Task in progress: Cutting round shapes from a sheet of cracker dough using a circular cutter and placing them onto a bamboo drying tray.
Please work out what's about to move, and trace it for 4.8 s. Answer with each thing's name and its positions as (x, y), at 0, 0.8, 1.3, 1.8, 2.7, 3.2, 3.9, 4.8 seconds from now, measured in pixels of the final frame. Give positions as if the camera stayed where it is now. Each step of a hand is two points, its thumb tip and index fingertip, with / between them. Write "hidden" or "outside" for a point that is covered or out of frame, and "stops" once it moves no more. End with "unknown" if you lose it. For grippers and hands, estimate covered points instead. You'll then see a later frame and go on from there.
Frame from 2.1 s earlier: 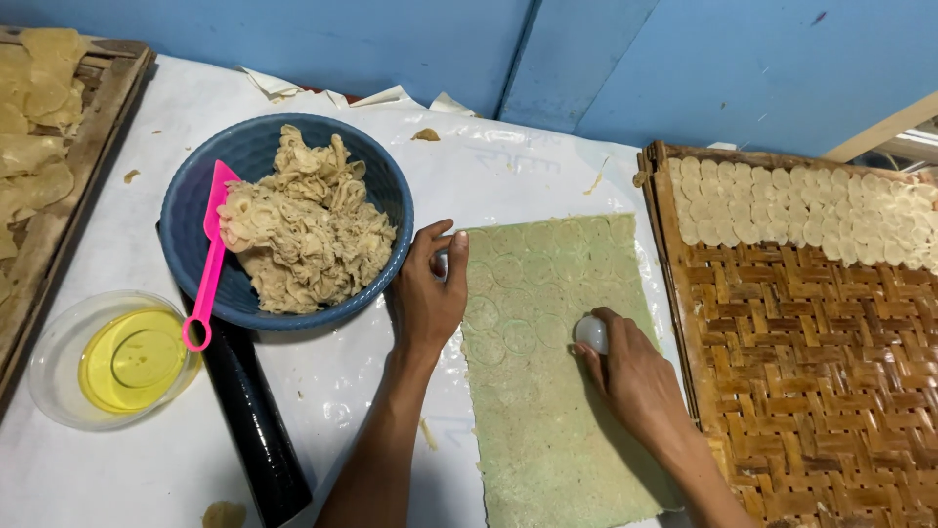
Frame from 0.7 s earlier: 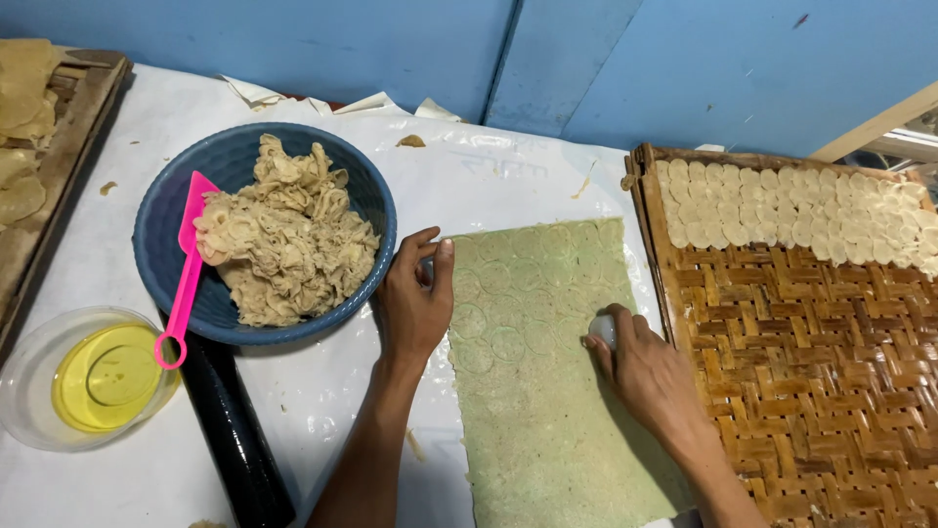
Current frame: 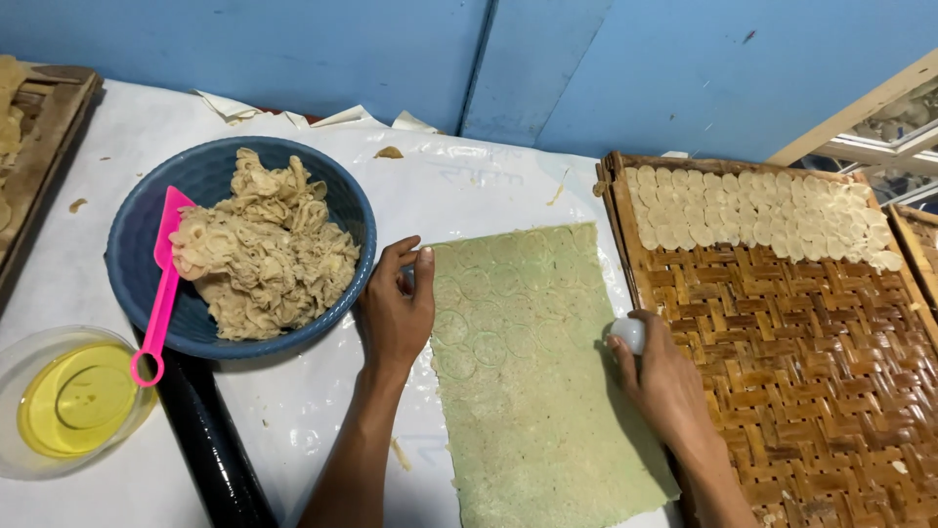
small translucent white round cutter: (626, 334) (608, 328) (593, 447) outside (452, 351) (502, 350) (488, 350) (525, 340)
green sheet coated with thin cracker dough: (538, 377) (536, 381) (532, 379) (531, 369) (524, 336) (527, 346) stops
right hand: (615, 337)/(637, 317) (597, 328)/(617, 324) unknown

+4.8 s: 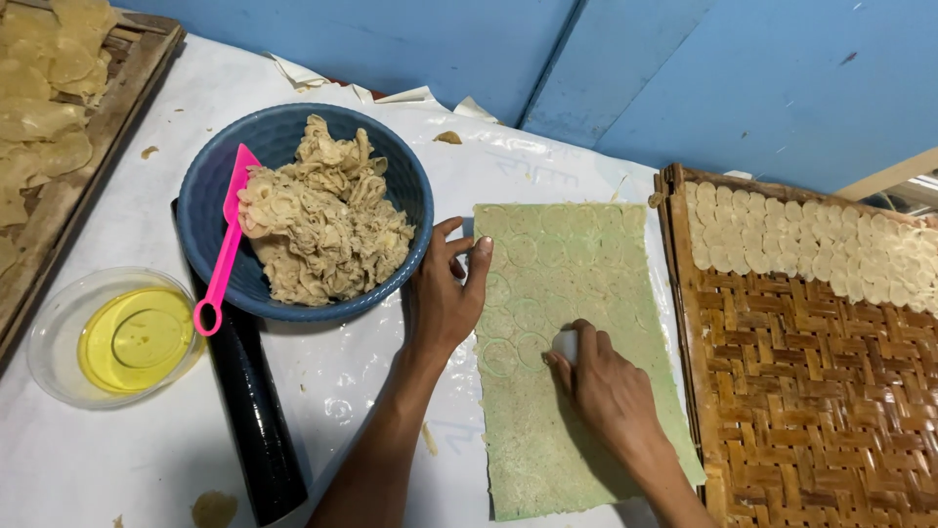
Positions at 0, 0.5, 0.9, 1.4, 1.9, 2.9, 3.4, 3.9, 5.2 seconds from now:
small translucent white round cutter: (566, 345) (561, 343) (605, 351) (596, 345) (641, 355) (637, 352) (671, 353) (651, 341) (492, 389)
left hand: (485, 244)/(461, 225) (486, 247)/(462, 230) (488, 245)/(462, 227) (486, 248)/(462, 226) (487, 247)/(462, 227) (472, 261)/(463, 236) (472, 256)/(467, 252) (472, 250)/(467, 240) (467, 252)/(458, 235)
right hand: (551, 349)/(580, 331) (549, 348)/(573, 332) (592, 355)/(611, 335) (584, 347)/(605, 333) (628, 355)/(645, 344) (628, 354)/(649, 347) (661, 355)/(687, 334) (638, 347)/(657, 338) (474, 400)/(505, 364)

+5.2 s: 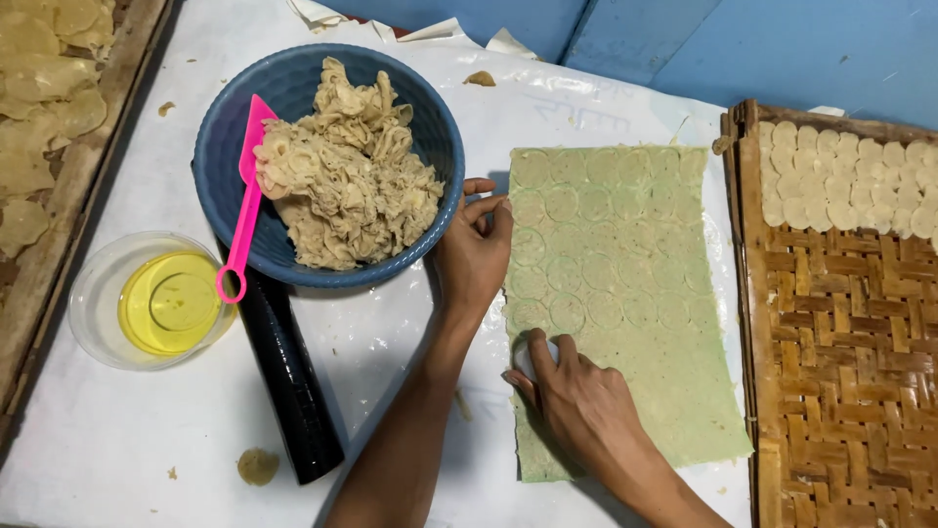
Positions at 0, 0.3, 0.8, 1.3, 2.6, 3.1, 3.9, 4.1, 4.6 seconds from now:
small translucent white round cutter: (529, 358) (536, 363) (586, 499) (549, 364) (576, 319) (572, 316) (582, 360) (579, 356) (601, 362)
green sheet coated with thin cracker dough: (617, 308) (623, 314) (625, 306) (625, 277) (623, 282) (627, 284) (631, 276) (631, 275) (627, 292)
left hand: (502, 212)/(493, 191) (505, 213)/(496, 194) (508, 197)/(501, 186) (500, 199)/(485, 161) (502, 203)/(487, 165) (504, 207)/(488, 165) (508, 209)/(495, 167) stops
right hand: (510, 369)/(543, 332) (521, 377)/(555, 336) (566, 501)/(591, 470) (531, 384)/(563, 338) (560, 328)/(590, 296) (556, 324)/(590, 310) (566, 370)/(594, 337) (563, 361)/(598, 338) (591, 370)/(620, 348)

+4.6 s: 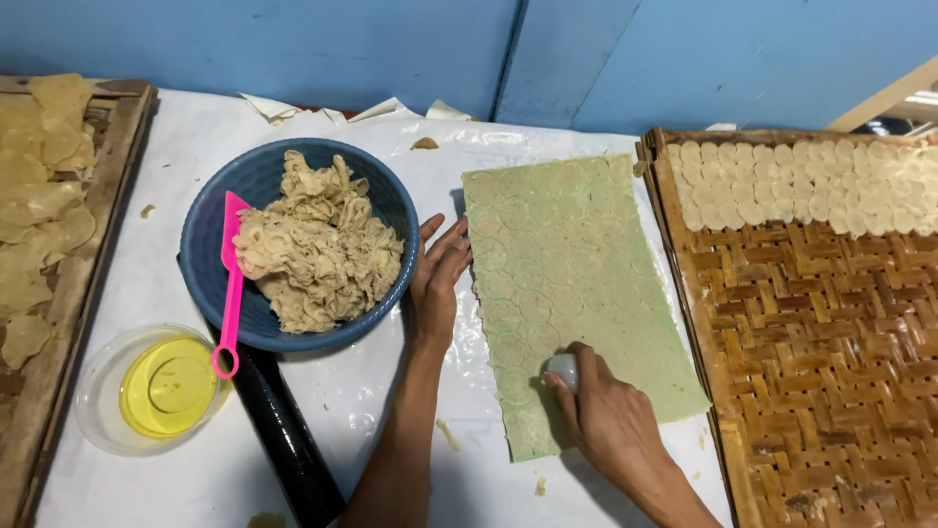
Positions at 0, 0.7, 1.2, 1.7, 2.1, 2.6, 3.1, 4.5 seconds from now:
small translucent white round cutter: (563, 370) (577, 336) (568, 332) (594, 348) (577, 358) (594, 369) (615, 372) (598, 325)
left hand: (458, 250)/(443, 217) (461, 247)/(441, 216) (462, 249)/(441, 216) (463, 247)/(446, 213) (465, 247)/(446, 215) (464, 258)/(446, 224) (459, 244)/(459, 228) (453, 240)/(454, 232)
right hand: (554, 378)/(578, 354) (565, 347)/(582, 314) (553, 336)/(578, 327) (581, 357)/(597, 329) (561, 362)/(590, 348) (584, 374)/(607, 353) (607, 379)/(629, 359) (589, 329)/(608, 315)

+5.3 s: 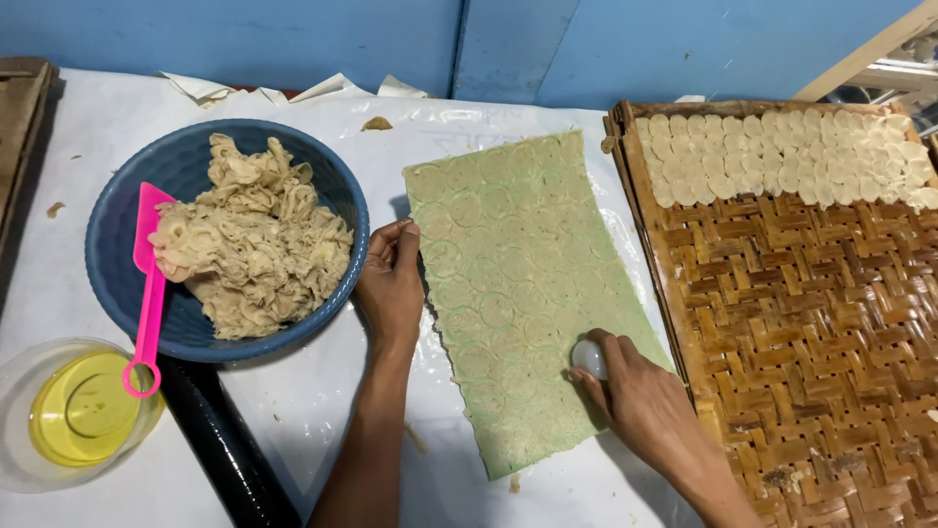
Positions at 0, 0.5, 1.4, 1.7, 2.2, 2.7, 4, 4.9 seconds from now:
small translucent white round cutter: (589, 358) (581, 353) (596, 309) (605, 306) (615, 345) (617, 344) (637, 432) (489, 375)
green sheet coated with thin cracker dough: (525, 299) (525, 298) (523, 299) (524, 296) (523, 294) (524, 295) (529, 293) (519, 235)
left hand: (411, 234)/(415, 227) (411, 235)/(414, 228) (412, 232)/(412, 223) (411, 228)/(410, 220) (413, 233)/(416, 225) (411, 233)/(414, 225) (410, 229)/(424, 223) (411, 228)/(422, 204)
right hand: (575, 368)/(595, 335) (564, 359)/(595, 345) (583, 316)/(606, 306) (595, 318)/(612, 302) (602, 349)/(625, 327) (610, 344)/(629, 332) (634, 438)/(645, 414) (473, 396)/(494, 347)

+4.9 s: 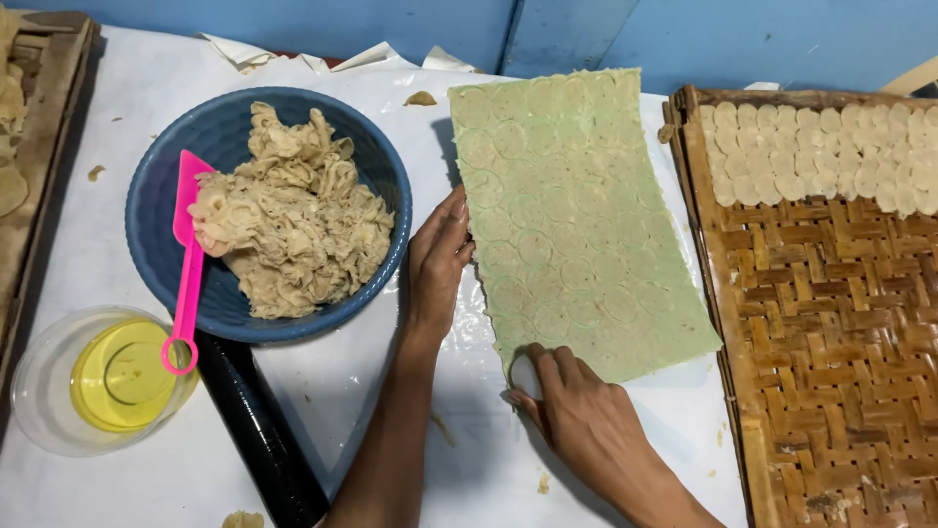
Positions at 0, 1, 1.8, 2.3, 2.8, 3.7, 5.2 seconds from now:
small translucent white round cutter: (528, 374) (566, 366) (586, 359) (595, 352) (602, 355) (638, 352) (705, 305)
green sheet coated with thin cracker dough: (572, 229) (571, 237) (576, 241) (575, 237) (573, 238) (569, 244) (578, 247)
left hand: (458, 214)/(467, 188) (466, 215)/(466, 189) (470, 217)/(466, 191) (473, 216)/(468, 190) (473, 227)/(469, 190) (460, 216)/(464, 191) (469, 219)/(461, 175)
right hand: (509, 394)/(534, 344) (552, 382)/(574, 338) (575, 371)/(597, 339) (582, 362)/(612, 333) (594, 363)/(618, 334) (623, 367)/(642, 332) (683, 293)/(705, 317)

